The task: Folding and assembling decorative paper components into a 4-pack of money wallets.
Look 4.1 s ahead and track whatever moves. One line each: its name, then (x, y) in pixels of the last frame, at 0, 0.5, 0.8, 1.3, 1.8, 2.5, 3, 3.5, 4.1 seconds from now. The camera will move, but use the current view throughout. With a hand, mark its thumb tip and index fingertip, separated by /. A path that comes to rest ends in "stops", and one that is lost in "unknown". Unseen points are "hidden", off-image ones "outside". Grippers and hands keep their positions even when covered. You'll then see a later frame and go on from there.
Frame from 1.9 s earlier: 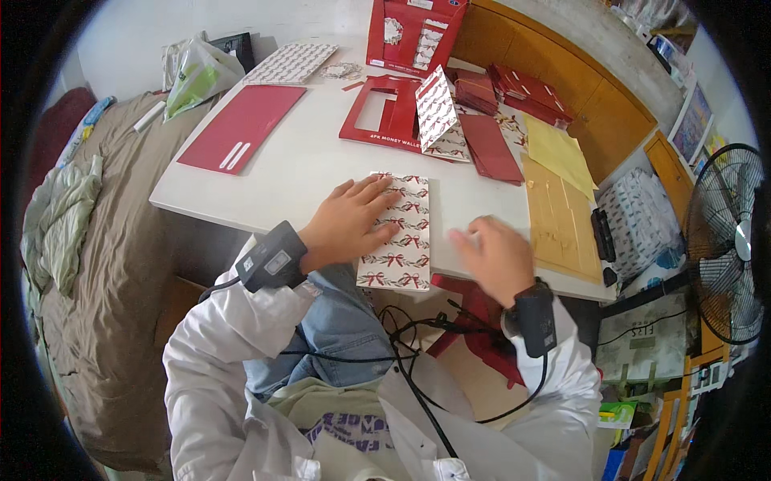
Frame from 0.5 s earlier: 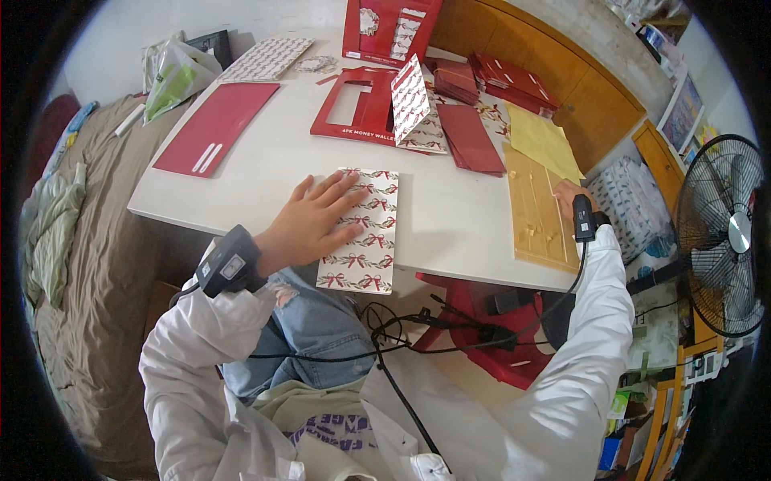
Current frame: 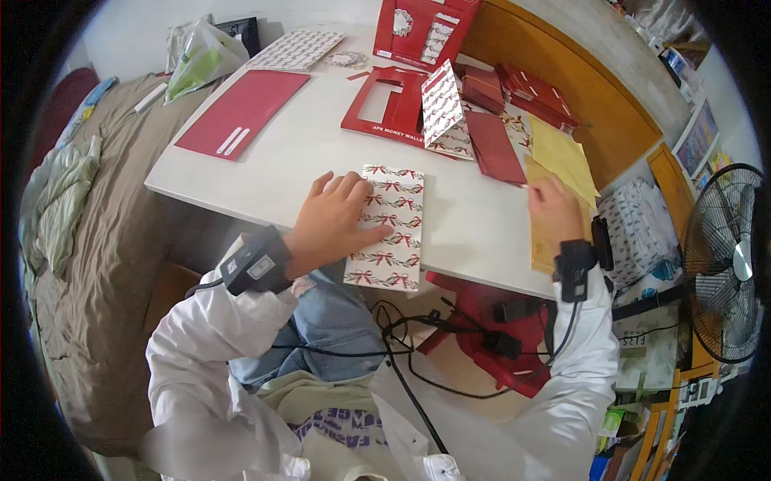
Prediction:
thin white adhesive tape strip: (525, 186) (388, 186) (387, 186) (387, 187) (393, 187) (392, 186) (393, 186) hidden hidden
right hand: (531, 190)/(534, 188) (405, 191)/(408, 190) (404, 193)/(405, 190) (405, 195)/(404, 191) (404, 186)/(402, 182) (405, 187)/(403, 179) (405, 182)/(402, 179) (411, 189)/(399, 183) (404, 183)/(401, 178)

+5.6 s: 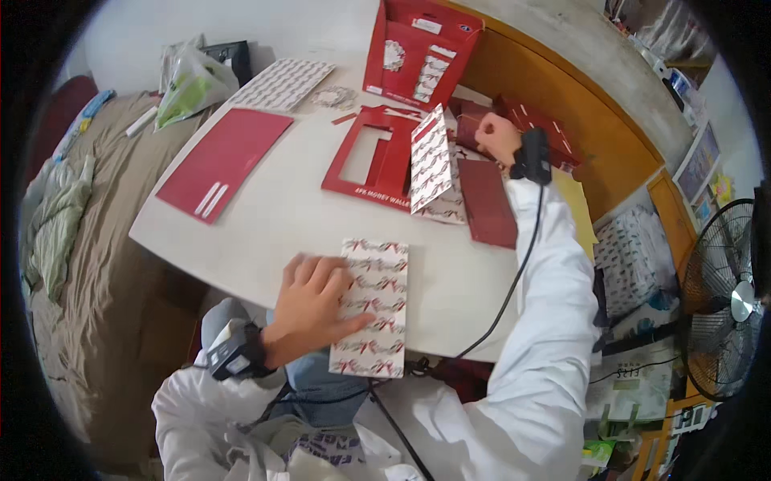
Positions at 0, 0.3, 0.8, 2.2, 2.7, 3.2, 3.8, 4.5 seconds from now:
white bow-patterned money wallet card: (432, 164) (432, 164) (432, 164) (432, 164) (423, 188) (384, 254) (460, 295) (441, 162)
left hand: (363, 317)/(346, 279) (355, 324)/(338, 284) (357, 326)/(335, 287) (363, 319)/(358, 280) (359, 362)/(369, 314) (351, 297)/(347, 276) (335, 306)/(332, 282) (326, 312)/(329, 291)
right hand: (475, 133)/(480, 134) (454, 122)/(457, 119) (442, 120)/(443, 121) (446, 119)/(452, 120) (428, 196)/(439, 178) (420, 259)/(432, 223) (485, 281)/(494, 245) (458, 161)/(482, 145)

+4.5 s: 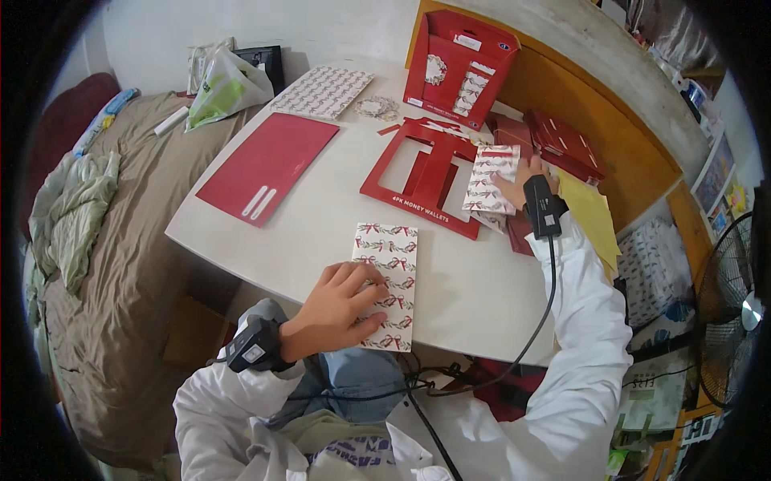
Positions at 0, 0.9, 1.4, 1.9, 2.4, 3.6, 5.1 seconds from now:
small red label strip: hidden hidden (438, 113) (405, 226) (394, 241) (427, 248) (389, 241)
left hand: (380, 317)/(385, 297) (393, 324)/(394, 298) (393, 330)/(394, 307) (395, 317)/(398, 293) (393, 316)/(394, 292) stops
right hand: (501, 176)/(522, 161) (427, 125)/(430, 127) (436, 109)/(433, 107) (419, 219)/(419, 217) (399, 236)/(403, 235) (431, 242)/(432, 223) (395, 237)/(400, 235)

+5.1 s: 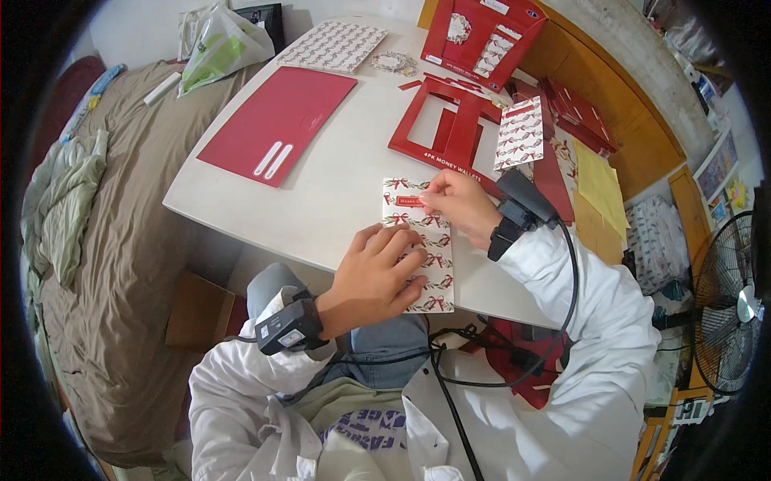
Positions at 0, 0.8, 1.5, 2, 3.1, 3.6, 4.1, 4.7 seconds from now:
white bow-patterned money wallet card: (419, 244) (419, 244) (421, 233) (455, 187) (424, 186) (425, 188) (437, 186) hidden
white bow-patterned money wallet card: (519, 135) (519, 135) (519, 135) (519, 135) (519, 135) (519, 135) (518, 143) (549, 180)
dark red envelope: (551, 178) (551, 178) (551, 178) (551, 178) (550, 177) (553, 182) (643, 190) (471, 194)
right hand: (419, 197)/(424, 194) (416, 199)/(423, 196) (458, 201)/(453, 214) (500, 270)/(478, 246) (551, 212)/(544, 203) (558, 213)/(555, 206) (641, 220)/(651, 206) (432, 312)/(429, 295)

